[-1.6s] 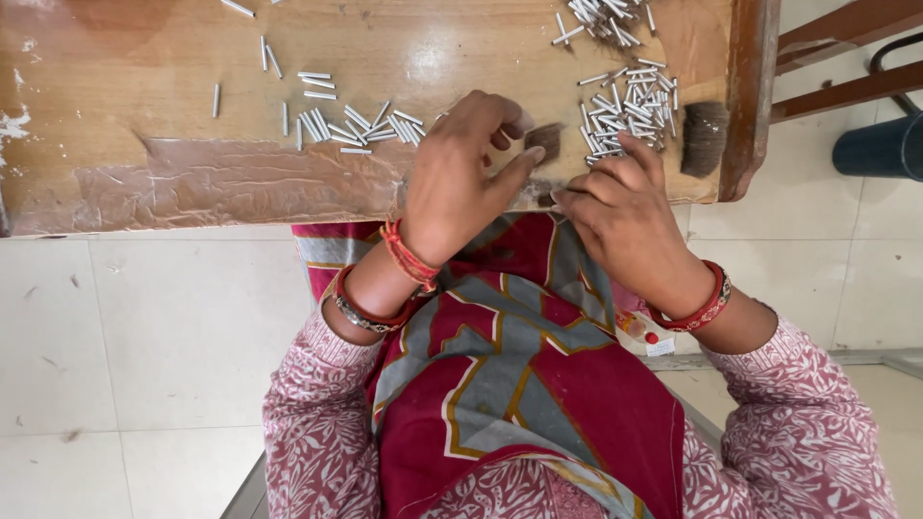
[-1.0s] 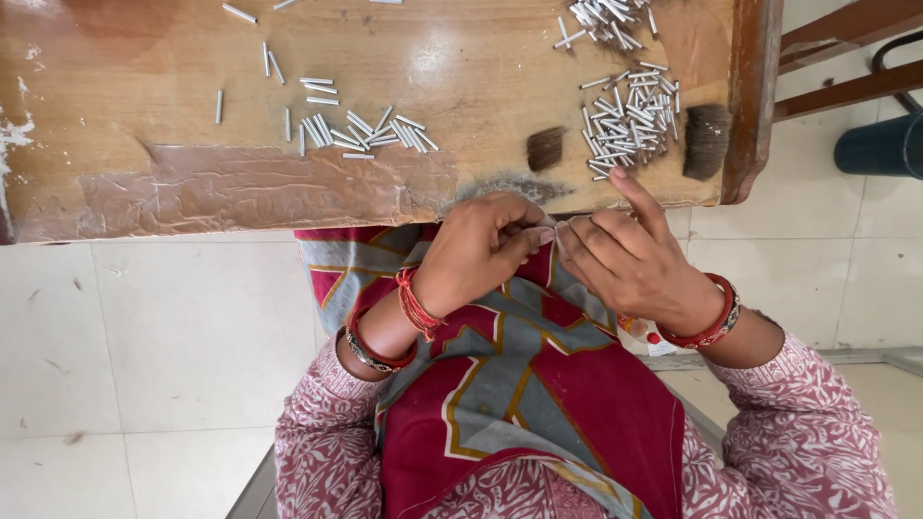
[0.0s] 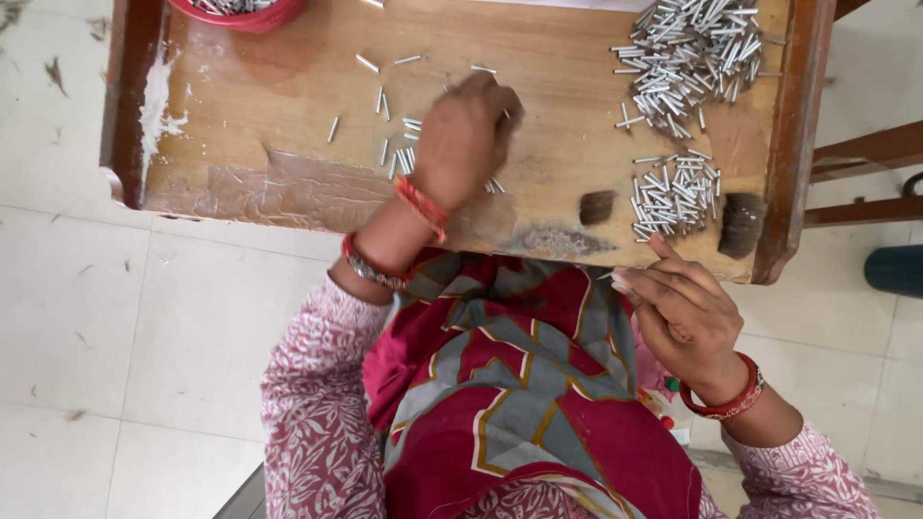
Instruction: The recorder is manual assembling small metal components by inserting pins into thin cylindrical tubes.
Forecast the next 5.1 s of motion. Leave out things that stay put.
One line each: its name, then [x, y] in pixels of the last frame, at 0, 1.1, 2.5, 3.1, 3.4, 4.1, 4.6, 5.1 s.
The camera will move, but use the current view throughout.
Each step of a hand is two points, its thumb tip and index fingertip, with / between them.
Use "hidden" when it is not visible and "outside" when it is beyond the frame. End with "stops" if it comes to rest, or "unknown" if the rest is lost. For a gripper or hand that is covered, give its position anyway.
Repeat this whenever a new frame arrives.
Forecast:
thin silver tube: [483, 69] [622, 284] [612, 278] [612, 279] [616, 280] [610, 283] [607, 279] hidden
thin bristle tuft: [604, 275] [622, 293] [611, 290] [610, 291] [622, 292] hidden hidden hidden
left hand: [512, 126]/[512, 119] [595, 276]/[597, 266] [594, 282]/[588, 270] [595, 282]/[591, 274] [591, 281]/[589, 277] [591, 284]/[592, 276] [590, 280]/[590, 274] [592, 212]/[593, 200]
right hand: [634, 282]/[620, 268] [627, 293]/[631, 287] [619, 297]/[619, 279] [625, 299]/[621, 280] [614, 301]/[621, 274] [622, 295]/[618, 278] [618, 295]/[612, 279] [647, 270]/[616, 255]

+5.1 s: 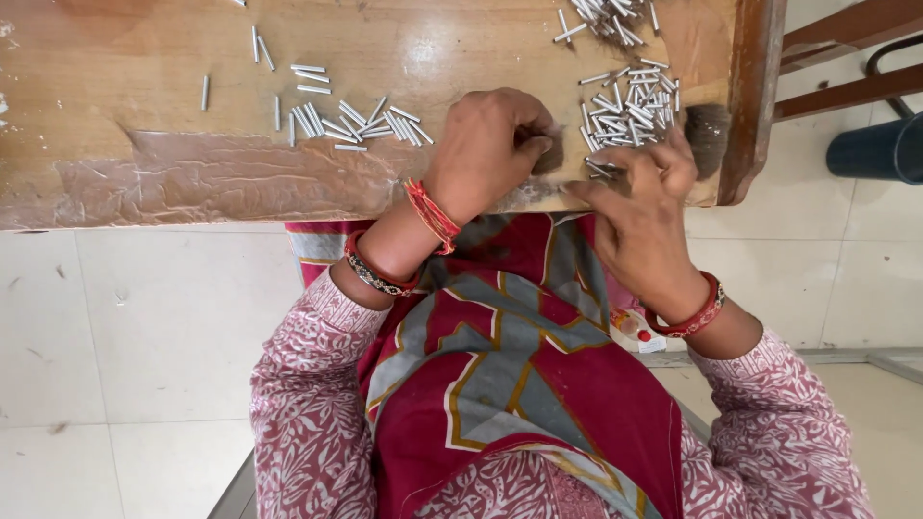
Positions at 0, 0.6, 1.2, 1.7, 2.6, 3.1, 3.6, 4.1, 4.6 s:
small brown bristle bundle: [548, 150] [550, 163] [545, 147] [541, 134] [551, 148] [549, 136] [523, 128] stops
left hand: [544, 144]/[543, 128] [550, 171]/[550, 137] [547, 154]/[557, 117] [511, 163]/[494, 144] [552, 158]/[552, 140] [550, 148]/[548, 129] [510, 183]/[495, 168] [537, 215]/[531, 205] [545, 201]/[548, 197]
right hand: [611, 202]/[576, 190] [569, 202]/[568, 197] [573, 207]/[572, 202] [567, 212]/[559, 199] [568, 199]/[560, 181] [569, 212]/[564, 202] [564, 225]/[554, 203] [563, 228]/[559, 206] [565, 217]/[560, 198]

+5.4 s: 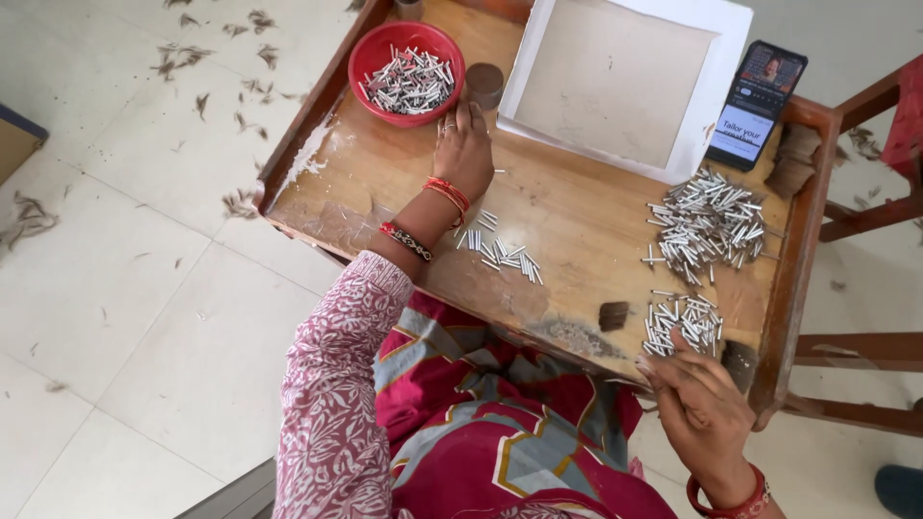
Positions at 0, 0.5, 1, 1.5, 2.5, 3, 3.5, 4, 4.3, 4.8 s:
thin silver tube: [499, 172] [499, 172] [499, 172] [546, 227] [651, 353] [658, 359] [653, 352] stops
thin bristle tuft: [623, 382] [629, 382] [627, 362] [636, 371] [646, 370] [648, 380] hidden hidden hidden hidden
left hand: [481, 143]/[470, 103] [507, 164]/[500, 141] [530, 229]/[533, 210] [558, 185]/[558, 179] [628, 352]/[632, 341] [628, 360]/[628, 354] [620, 358]/[618, 350] [619, 366]/[619, 355] [622, 369]/[616, 356] [620, 370]/[619, 363]
right hand: [654, 369]/[653, 353] [653, 367]/[648, 352] [659, 370]/[656, 357] [672, 388]/[668, 375] [661, 377]/[664, 369] [654, 381]/[657, 374] [645, 374]/[649, 361] [636, 379]/[649, 351] [639, 384]/[646, 364] [648, 383]/[652, 362]

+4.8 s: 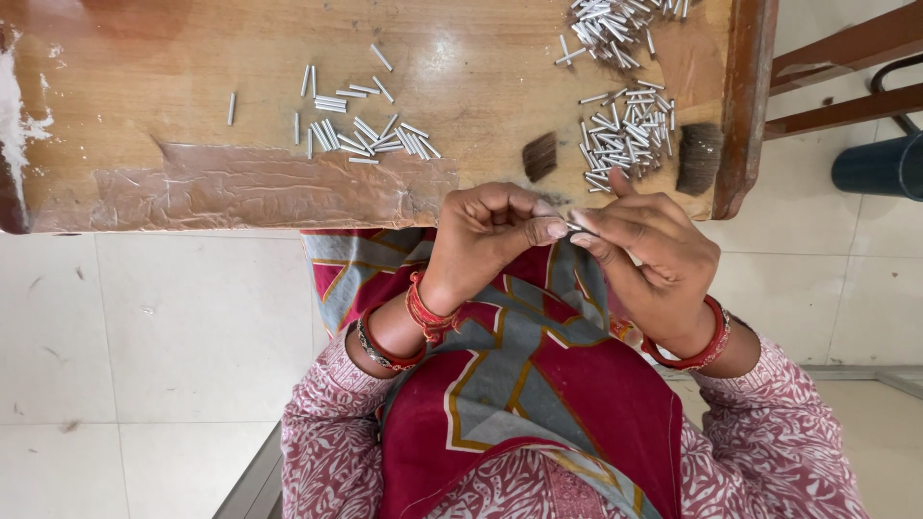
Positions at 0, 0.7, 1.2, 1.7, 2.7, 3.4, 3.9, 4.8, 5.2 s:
small brown bristle bundle: [539, 156] [539, 156] [539, 156] [543, 175] [557, 186] [543, 170] stops
thin bristle tuft: hidden hidden hidden hidden hidden [546, 222] [554, 237] [562, 242] [564, 240]
left hand: [552, 228]/[550, 217] [554, 226]/[554, 219] [550, 221]/[548, 211] [535, 168]/[543, 161] [552, 197]/[552, 158] [509, 191]/[497, 167] [547, 245]/[535, 241] [416, 87]/[419, 82] [470, 122]/[480, 97]
right hand: [586, 235]/[584, 212] [583, 241]/[579, 228] [584, 229]/[571, 216] [611, 227]/[578, 213] [567, 223]/[568, 221] [562, 236]/[555, 222] [567, 254]/[564, 238] [598, 244]/[579, 230] [602, 244]/[584, 229]

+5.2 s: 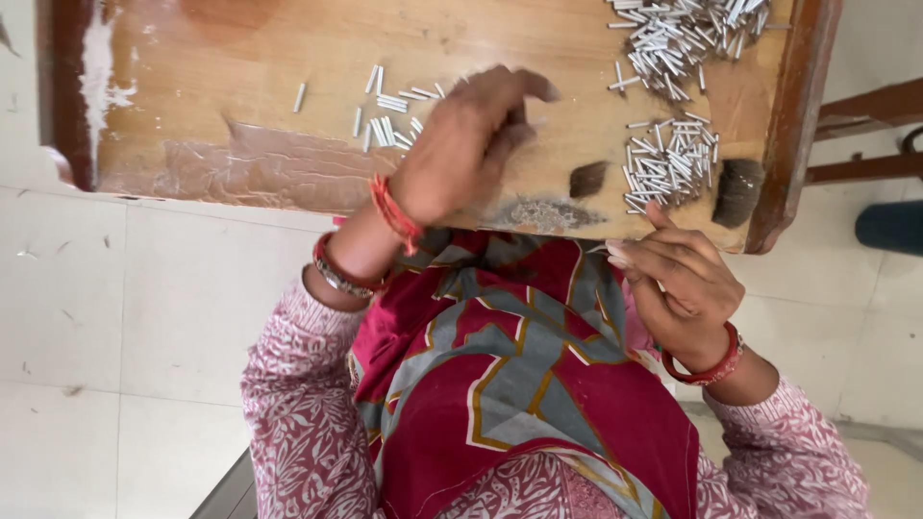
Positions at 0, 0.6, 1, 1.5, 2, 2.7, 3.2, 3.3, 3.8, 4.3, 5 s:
small brown bristle bundle: [587, 179] [587, 179] [587, 179] [587, 179] [587, 179] [587, 179] [584, 198] [585, 200] [587, 200] [578, 178] [582, 177]
thin silver tube: hidden [613, 264] [618, 265] [606, 248] [612, 253] [628, 227] hidden hidden hidden hidden hidden
thin bristle tuft: [597, 249] [611, 271] hidden hidden hidden hidden hidden hidden hidden hidden hidden
left hand: [517, 128]/[531, 104] [583, 250]/[586, 241] [580, 251]/[584, 245] [578, 245]/[578, 233] [584, 255]/[579, 241] [589, 233]/[588, 222] [583, 194]/[587, 186] [584, 197]/[587, 190] [579, 205]/[585, 181] [577, 188]/[579, 160] [575, 258]/[567, 244]
right hand: [634, 258]/[619, 240] [617, 271]/[623, 262] [608, 272]/[615, 257] [607, 256]/[608, 236] [609, 268]/[612, 245] [642, 241]/[634, 230] [628, 238]/[598, 225] [626, 237]/[597, 225] [596, 235]/[596, 230] [592, 246]/[592, 236] [591, 265]/[592, 250]

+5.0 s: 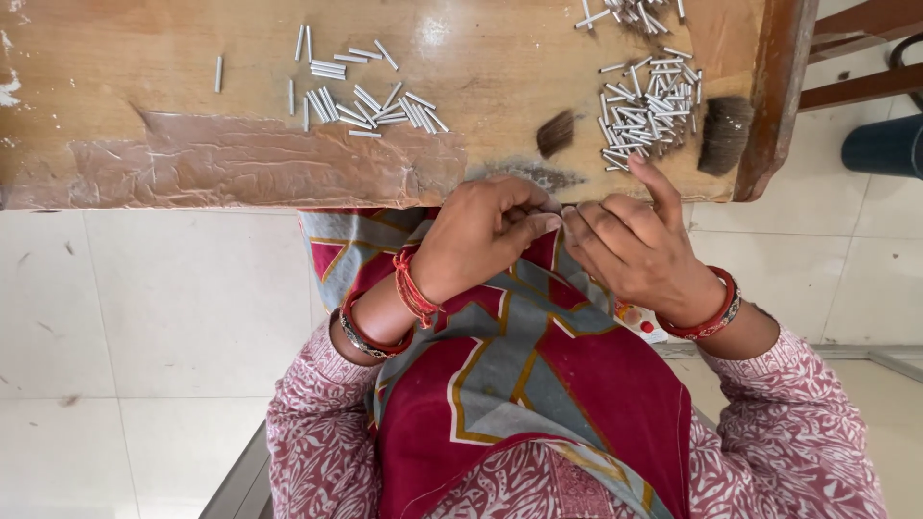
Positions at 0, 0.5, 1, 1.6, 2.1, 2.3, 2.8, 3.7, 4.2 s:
thin silver tube: [365, 53] [365, 53] [365, 53] [539, 162] [584, 236] [587, 240] [572, 213] [567, 216] [557, 211]
thin bristle tuft: [561, 212] [561, 222] [567, 218] [572, 218] [589, 239] hidden hidden [578, 222] [577, 207]
left hand: [553, 224]/[544, 209] [562, 227]/[555, 227] [439, 108]/[443, 105] [524, 173]/[542, 146] [558, 223]/[560, 213] [556, 224]/[559, 214] [551, 208]/[547, 194] [556, 213]/[547, 204] [536, 205]/[529, 197]
right hand: [571, 229]/[572, 214] [580, 238]/[575, 210] [596, 219]/[583, 205] [600, 219]/[591, 205] [596, 236]/[602, 226] [590, 239]/[594, 224] [587, 220]/[587, 200] [574, 231]/[586, 201] [595, 219]/[603, 214]

